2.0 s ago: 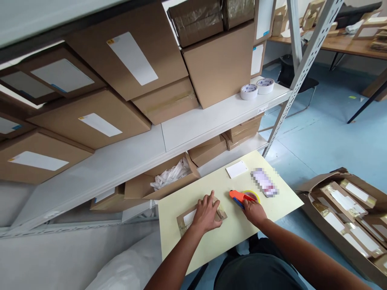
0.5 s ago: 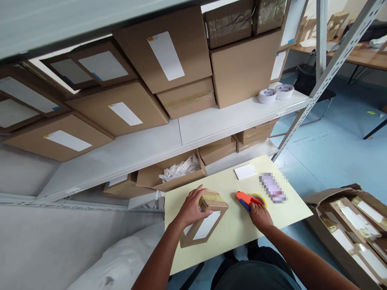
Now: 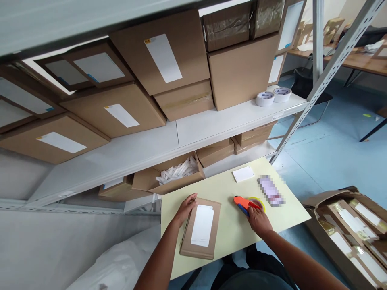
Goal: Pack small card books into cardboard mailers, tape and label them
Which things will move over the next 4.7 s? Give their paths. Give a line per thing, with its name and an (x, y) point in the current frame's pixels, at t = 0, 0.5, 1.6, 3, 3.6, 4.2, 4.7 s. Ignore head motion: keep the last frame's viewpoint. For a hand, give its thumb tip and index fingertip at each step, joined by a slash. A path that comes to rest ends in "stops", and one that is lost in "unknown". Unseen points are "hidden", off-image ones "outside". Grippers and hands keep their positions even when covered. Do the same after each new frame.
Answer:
small cardboard mailer box: (201, 228) (196, 220) (203, 205) (199, 215) (196, 222) (197, 218) (198, 211)
orange and blue tape dispenser: (249, 205) (249, 205) (242, 227) (232, 219) (235, 224) (237, 231) (243, 224)
left hand: (196, 202)/(198, 194) (186, 204)/(189, 207) (228, 204)/(228, 208) (211, 209)/(207, 205) (216, 218)/(217, 215) (205, 196)/(205, 199) (222, 217)/(225, 205)
right hand: (249, 215)/(247, 208) (249, 214)/(247, 209) (246, 230)/(247, 235) (231, 205)/(228, 214) (234, 209)/(232, 217) (236, 215)/(231, 223) (244, 210)/(240, 219)

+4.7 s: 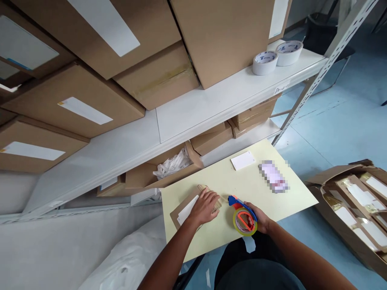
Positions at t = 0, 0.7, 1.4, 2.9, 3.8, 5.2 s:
small cardboard mailer box: (193, 209) (196, 208) (196, 206) (191, 201) (199, 199) (198, 193)
orange and blue tape dispenser: (243, 216) (233, 207) (245, 219) (244, 220) (242, 226) (244, 219)
left hand: (220, 212)/(222, 199) (200, 181)/(203, 182) (221, 223)/(225, 202) (218, 210)/(222, 197) (198, 174)/(200, 175) (219, 195)/(222, 192)
right hand: (243, 202)/(239, 211) (234, 194)/(231, 203) (243, 203)/(240, 213) (243, 204)/(238, 213) (241, 211)/(237, 221) (242, 203)/(240, 214)

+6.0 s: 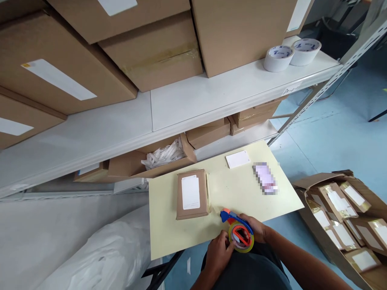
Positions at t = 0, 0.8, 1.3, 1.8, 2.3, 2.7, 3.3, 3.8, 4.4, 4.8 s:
small cardboard mailer box: (193, 194) (193, 194) (193, 194) (199, 198) (200, 196) (199, 198) (192, 204) (189, 205) (192, 205) (185, 203)
orange and blue tape dispenser: (238, 230) (231, 224) (231, 225) (238, 220) (242, 221) (245, 211) (230, 123) (198, 95) (201, 91) (201, 91)
left hand: (233, 243)/(230, 242) (219, 227)/(224, 221) (217, 223)/(223, 217) (212, 204)/(216, 197) (212, 202)/(216, 196) (212, 202)/(215, 196) (211, 219)/(213, 206) (213, 220)/(212, 205) (187, 213)/(188, 209) (187, 223)/(193, 216)
right hand: (237, 214)/(233, 226) (234, 211)/(224, 219) (233, 207)/(226, 218) (233, 205)/(232, 215) (229, 214)/(236, 210) (241, 196)/(243, 206) (235, 136)/(236, 136) (203, 99)/(201, 88) (206, 221)/(205, 202) (206, 214)/(193, 212)

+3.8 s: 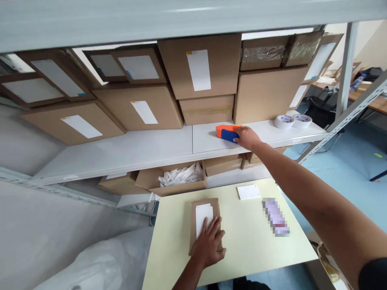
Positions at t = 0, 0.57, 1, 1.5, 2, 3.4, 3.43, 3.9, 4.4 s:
small cardboard mailer box: (205, 226) (207, 226) (203, 221) (196, 220) stops
white shipping label: (249, 192) (249, 192) (249, 192) (249, 192) (249, 192) (228, 193) (229, 193) (226, 198) (207, 191)
left hand: (224, 250)/(225, 233) (200, 235)/(198, 234) (203, 243)/(207, 239) (194, 231)/(192, 215) (246, 199)/(248, 189) (223, 185)/(221, 190) (222, 185)/(220, 190) (219, 196)/(217, 199) (201, 192)/(200, 199)
right hand: (234, 137)/(233, 130) (218, 249)/(218, 227) (220, 240)/(207, 234) (243, 213)/(240, 203) (250, 211)/(249, 201) (242, 192)/(235, 185) (242, 192)/(235, 186) (237, 196)/(234, 188) (237, 200)/(235, 189)

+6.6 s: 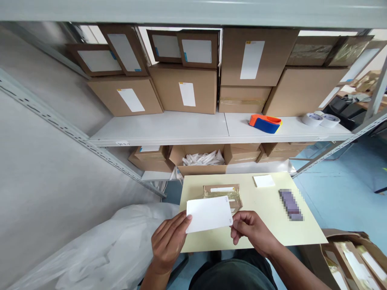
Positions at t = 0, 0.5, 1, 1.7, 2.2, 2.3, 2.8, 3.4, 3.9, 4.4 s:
white shipping label: (209, 213) (219, 215) (226, 229) (192, 221) (192, 228) (197, 229) (226, 236) (220, 202) (218, 197) (218, 191)
label backing paper: hidden hidden hidden (237, 216) (209, 152) hidden hidden hidden hidden hidden
left hand: (184, 224)/(194, 217) (199, 227)/(206, 219) (217, 234)/(223, 229) (169, 221)/(168, 224) (170, 236)/(175, 237) unknown
right hand: (232, 220)/(232, 229) (233, 216)/(236, 225) (219, 233)/(223, 239) (251, 209)/(252, 217) (212, 155)/(213, 157) unknown

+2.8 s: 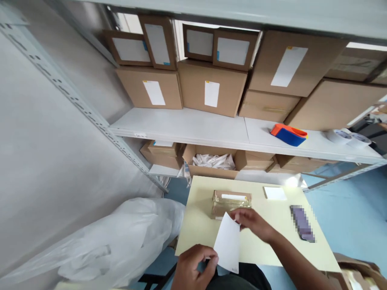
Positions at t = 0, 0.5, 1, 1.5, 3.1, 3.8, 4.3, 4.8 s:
small cardboard mailer box: (231, 205) (231, 205) (231, 205) (230, 202) outside outside stops
white shipping label: (228, 243) (224, 207) (222, 201) (223, 196) outside outside stops
left hand: (215, 257)/(217, 261) (224, 203)/(225, 195) (224, 198)/(226, 190) (232, 212)/(237, 200) unknown
right hand: (236, 212)/(233, 216) (249, 209)/(247, 210) (245, 206)/(241, 206) (234, 211)/(230, 197) outside outside outside (346, 274)/(323, 262)

